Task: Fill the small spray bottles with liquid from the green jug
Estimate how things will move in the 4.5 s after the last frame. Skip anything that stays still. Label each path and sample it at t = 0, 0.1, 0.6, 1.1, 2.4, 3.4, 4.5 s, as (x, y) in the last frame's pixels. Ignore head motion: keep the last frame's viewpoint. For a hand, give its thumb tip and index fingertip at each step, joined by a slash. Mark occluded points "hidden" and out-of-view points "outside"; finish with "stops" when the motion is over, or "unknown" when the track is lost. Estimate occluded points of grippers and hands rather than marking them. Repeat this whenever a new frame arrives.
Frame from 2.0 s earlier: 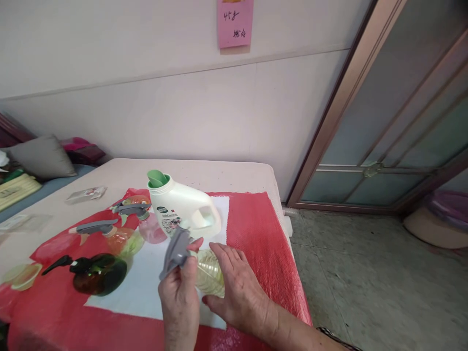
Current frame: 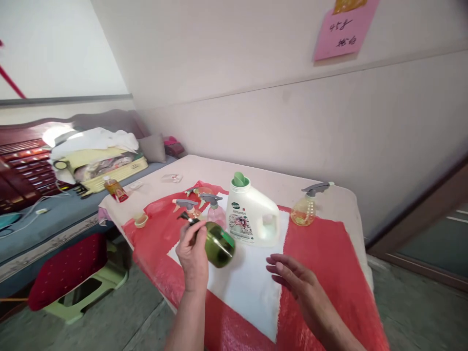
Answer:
dark green round bottle: (218, 245) (242, 257) (261, 276) (266, 305) (261, 254) (255, 242) (288, 283)
black pump head with tube: (189, 218) (215, 221) (234, 235) (250, 243) (207, 242) stops
pale green detergent jug: (250, 213) (250, 213) (250, 213) (250, 213) (250, 213) (340, 257) (456, 265)
left hand: (205, 227)/(206, 222) (226, 236)/(228, 232) (241, 240)/(245, 235) (256, 250)/(259, 249) (270, 262)/(253, 230) (264, 260)/(243, 225) (294, 308)/(282, 253)
right hand: (278, 260)/(271, 257) (282, 259)/(263, 256) (274, 264)/(258, 261) (284, 297)/(258, 259) (293, 260)/(280, 241) (360, 240)/(342, 241) (431, 272)/(440, 233)

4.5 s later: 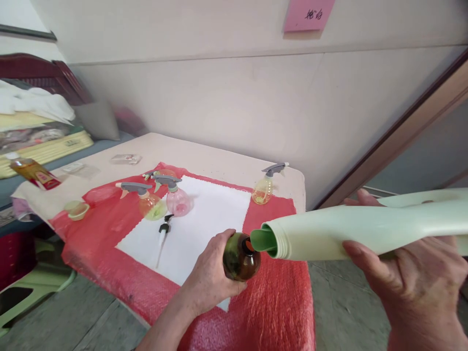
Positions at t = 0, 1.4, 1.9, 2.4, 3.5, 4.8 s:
right hand: (347, 236)/(358, 202) (341, 243)/(364, 201) (344, 243)/(362, 199) (338, 243)/(365, 198) (337, 242)/(368, 202) (340, 244)/(368, 205)

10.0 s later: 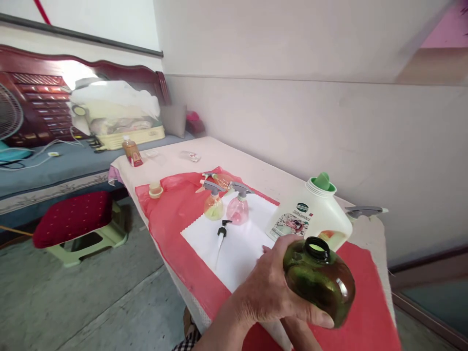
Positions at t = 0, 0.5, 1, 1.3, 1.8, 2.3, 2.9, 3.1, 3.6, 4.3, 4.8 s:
dark green round bottle: (320, 281) (310, 276) (323, 288) (336, 308) (329, 298) (326, 295) (329, 298) (331, 300) (334, 305) (333, 309) (328, 308)
black pump head with tube: (222, 233) (229, 241) (332, 268) outside (367, 281) (363, 282) (365, 283) (363, 283) (376, 288) (386, 292) (384, 293)
left hand: (338, 330)/(309, 244) (322, 325)/(297, 238) (351, 341)/(324, 261) outside/(339, 280) (349, 342)/(331, 270) (339, 335)/(326, 270) (344, 339)/(332, 274) (349, 342)/(333, 275) (358, 350)/(343, 276) outside/(346, 278) outside/(336, 274)

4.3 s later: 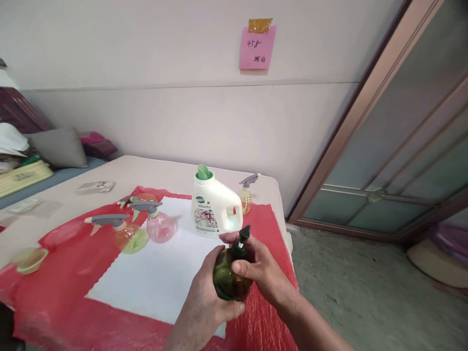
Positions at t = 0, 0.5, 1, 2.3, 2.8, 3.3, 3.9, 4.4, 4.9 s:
dark green round bottle: (233, 274) (231, 275) (231, 276) (256, 244) (261, 211) stops
black pump head with tube: (241, 244) (240, 245) (240, 248) (267, 212) (269, 195) stops
pink translucent spray bottle: (160, 227) (160, 227) (160, 227) (160, 227) (160, 227) (160, 227) (174, 241) (228, 255) (223, 274)
grey spray head with green trigger: (147, 208) (147, 208) (147, 208) (147, 208) (147, 208) (147, 208) (162, 212) (231, 224) (223, 226)
left hand: (240, 302)/(230, 245) (241, 300)/(228, 245) (240, 300)/(227, 244) (232, 278)/(216, 244) (227, 276)/(224, 252) (179, 249)/(183, 247) (168, 259)/(162, 245) (228, 263)/(206, 238) (239, 287)/(226, 245)
right hand: (232, 262)/(228, 242) (234, 262)/(230, 239) (238, 264)/(230, 246) (260, 220)/(259, 217) (263, 197)/(267, 194) (190, 277)/(188, 252) (154, 224)/(161, 220) (223, 246)/(224, 232) (226, 249)/(233, 230)

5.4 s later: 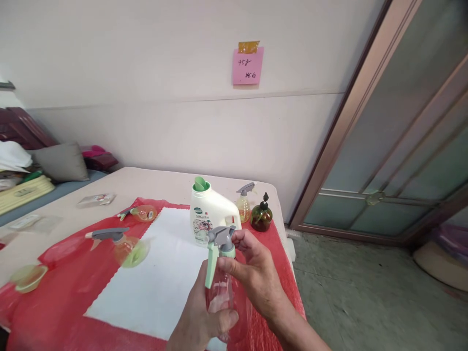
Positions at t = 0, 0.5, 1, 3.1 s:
pale green detergent jug: (212, 212) (212, 212) (212, 212) (312, 236)
pink translucent spray bottle: (225, 297) (248, 321) (158, 290) (225, 283)
grey spray head with green trigger: (222, 239) (279, 208) (231, 234) (163, 268)
left hand: (236, 308)/(228, 262) outside/(240, 306) (96, 320)/(144, 251) (230, 307)/(217, 260)
right hand: (220, 260)/(229, 246) (275, 221)/(264, 214) (231, 252)/(232, 245) (311, 238)/(312, 205)

